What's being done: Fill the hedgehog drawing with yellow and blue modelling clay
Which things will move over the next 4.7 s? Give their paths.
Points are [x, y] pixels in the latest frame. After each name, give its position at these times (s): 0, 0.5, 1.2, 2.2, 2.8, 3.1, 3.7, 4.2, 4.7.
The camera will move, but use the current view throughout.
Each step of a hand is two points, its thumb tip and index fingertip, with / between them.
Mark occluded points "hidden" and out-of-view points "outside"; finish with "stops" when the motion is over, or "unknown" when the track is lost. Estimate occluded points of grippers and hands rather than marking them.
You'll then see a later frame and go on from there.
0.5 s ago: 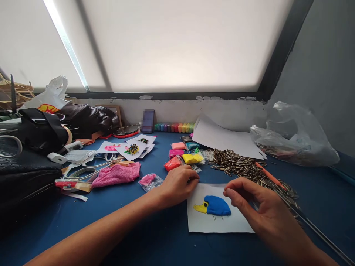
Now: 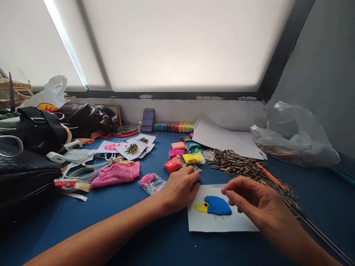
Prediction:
white paper with clay hedgehog: [219, 208] [219, 208] [219, 208] [209, 213] [208, 215] [202, 218] stops
tiny red clay ball: [224, 191] [222, 199] [213, 198] [205, 210] [205, 205] [201, 204] [195, 202] hidden hidden
left hand: [197, 183]/[199, 183] [199, 187]/[197, 186] [198, 186]/[198, 187] [198, 186]/[200, 187] stops
right hand: [223, 189]/[225, 197] [221, 195]/[222, 207] [216, 200]/[211, 205] [209, 212]/[206, 219] [209, 204]/[205, 211] [205, 203]/[203, 209] [198, 202]/[195, 206] [197, 201]/[194, 209] [208, 211]/[194, 212]

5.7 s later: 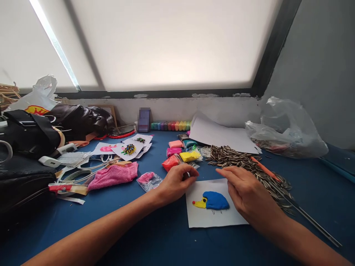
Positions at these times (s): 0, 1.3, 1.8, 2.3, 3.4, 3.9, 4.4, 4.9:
yellow clay packet: [190, 156] [190, 156] [190, 156] [190, 156] [190, 156] [190, 156] [203, 155] [218, 167]
red clay packet: [171, 163] hidden [180, 161] [178, 164] hidden hidden hidden [175, 162]
left hand: [195, 178]/[199, 178] [179, 168]/[183, 153] [177, 161]/[186, 148] [174, 160]/[174, 162] [186, 169]/[192, 169] [180, 166]/[185, 167] [194, 160]/[198, 156] [208, 155]/[212, 162]
right hand: [230, 181]/[214, 170] [231, 183]/[218, 176] [229, 183]/[217, 180] [225, 185]/[217, 188] [223, 188]/[218, 193] [223, 188]/[220, 196] [224, 187]/[219, 194] [231, 166]/[225, 170]

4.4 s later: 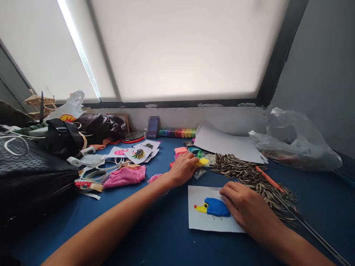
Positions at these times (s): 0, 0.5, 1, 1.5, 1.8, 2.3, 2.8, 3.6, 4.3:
yellow clay packet: [203, 161] [211, 172] [213, 179] [212, 182] [211, 183] [211, 184] [212, 184] [210, 187] [209, 188]
left hand: [196, 166]/[200, 162] [208, 162]/[212, 168] [221, 178]/[219, 185] [223, 179]/[217, 185] [222, 177]/[216, 184] [223, 177]/[217, 186] [224, 178]/[218, 187] [225, 179]/[219, 188] [225, 182]/[220, 181]
right hand: [223, 193]/[219, 200] [228, 173]/[224, 177] [224, 176]/[220, 188] [221, 181]/[220, 188] [220, 180]/[219, 190] [218, 184]/[222, 192] [218, 185]/[222, 191] [220, 186]/[217, 181] [219, 188]/[216, 184]

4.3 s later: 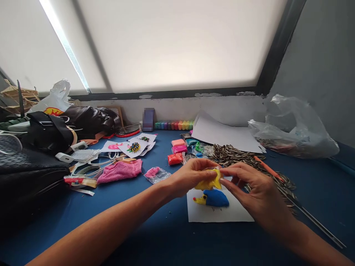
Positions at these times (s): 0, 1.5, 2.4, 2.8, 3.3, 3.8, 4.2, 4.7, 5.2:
yellow clay packet: [210, 180] [208, 175] [179, 161] stops
small yellow clay piece: hidden [225, 182] [221, 181] [216, 180] [218, 178] hidden hidden hidden [216, 180]
left hand: [227, 173]/[221, 172] [218, 177]/[218, 171] [225, 179]/[218, 190] [220, 173]/[216, 187] [214, 167]/[211, 180] [217, 172]/[216, 185] [216, 171]/[219, 184] [220, 175]/[209, 197] [219, 177]/[212, 189]
right hand: [220, 179]/[217, 175] [225, 182]/[229, 191] [215, 182]/[216, 186] [216, 179]/[216, 185] [220, 174]/[217, 179] [222, 170]/[227, 193] [219, 172]/[223, 184] [213, 186]/[207, 181] [215, 185]/[214, 184]

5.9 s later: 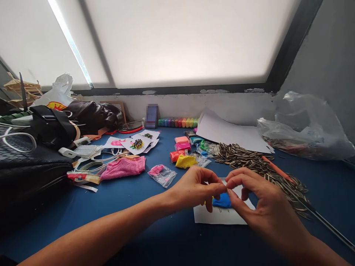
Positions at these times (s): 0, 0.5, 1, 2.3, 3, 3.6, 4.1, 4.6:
small yellow clay piece: hidden hidden [227, 179] hidden [230, 185] [238, 183] [232, 188] [230, 189]
left hand: [238, 187]/[224, 194] [226, 175]/[220, 178] [221, 174]/[224, 177] [239, 188]/[231, 195] [237, 184]/[225, 198] [231, 170]/[233, 202] [244, 191]/[228, 199] [203, 174]/[205, 172]
right hand: [226, 187]/[227, 192] [231, 175]/[228, 181] [226, 177]/[226, 185] [228, 183]/[225, 176] [227, 186]/[226, 188] [231, 182]/[227, 183] [232, 188]/[223, 187] [229, 188]/[231, 195]

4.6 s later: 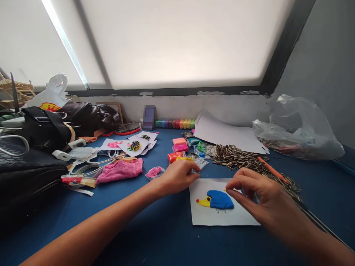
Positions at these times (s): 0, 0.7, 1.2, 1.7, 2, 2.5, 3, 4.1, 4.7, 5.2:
small yellow clay piece: [226, 190] [228, 197] [230, 209] [226, 208] stops
left hand: [200, 176]/[202, 174] [203, 184]/[201, 178] [206, 184]/[202, 182] stops
right hand: [225, 189]/[227, 197] [229, 196]/[229, 204] [235, 209]/[231, 214] [233, 208]/[231, 215] [231, 208]/[229, 216] [230, 211]/[227, 218] [234, 213]/[225, 214] [238, 217]/[224, 209] stops

